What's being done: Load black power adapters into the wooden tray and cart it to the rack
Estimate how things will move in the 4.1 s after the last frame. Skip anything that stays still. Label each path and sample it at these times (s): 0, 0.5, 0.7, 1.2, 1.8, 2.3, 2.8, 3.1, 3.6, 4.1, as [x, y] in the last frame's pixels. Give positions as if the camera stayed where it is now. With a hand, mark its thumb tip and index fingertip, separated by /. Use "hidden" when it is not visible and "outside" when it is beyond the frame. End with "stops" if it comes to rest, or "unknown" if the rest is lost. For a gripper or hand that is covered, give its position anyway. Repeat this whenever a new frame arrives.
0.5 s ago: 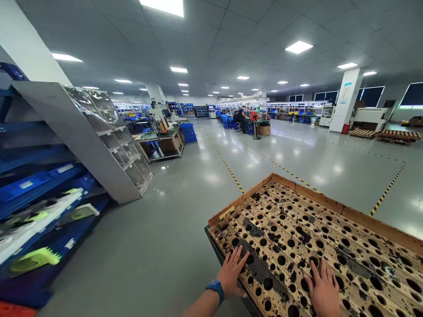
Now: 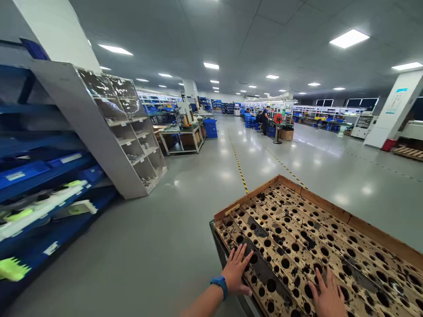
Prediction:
wooden tray with holes: [311, 247] [279, 180] [275, 168] [264, 150] [260, 140] [254, 133] [254, 130] [250, 128] [247, 125] [245, 123]
green metal cart: [294, 286] [269, 194] [267, 179] [259, 158] [256, 145] [251, 137] [252, 133] [250, 131] [248, 128] [248, 126]
left hand: [251, 299]/[253, 252] [252, 196]/[251, 184] [252, 180]/[251, 172] [250, 157]/[248, 153] [249, 143]/[246, 141] [247, 136]/[244, 135] [245, 132]/[243, 132] [244, 131]/[242, 130] [244, 128]/[241, 128] [246, 126]/[244, 126]
right hand: [309, 285]/[317, 270] [280, 193]/[285, 191] [275, 181]/[279, 180] [267, 158]/[271, 158] [260, 143]/[263, 143] [255, 136]/[258, 137] [252, 131]/[253, 132] [250, 129]/[251, 129] [248, 126]/[249, 126] [248, 125]/[248, 125]

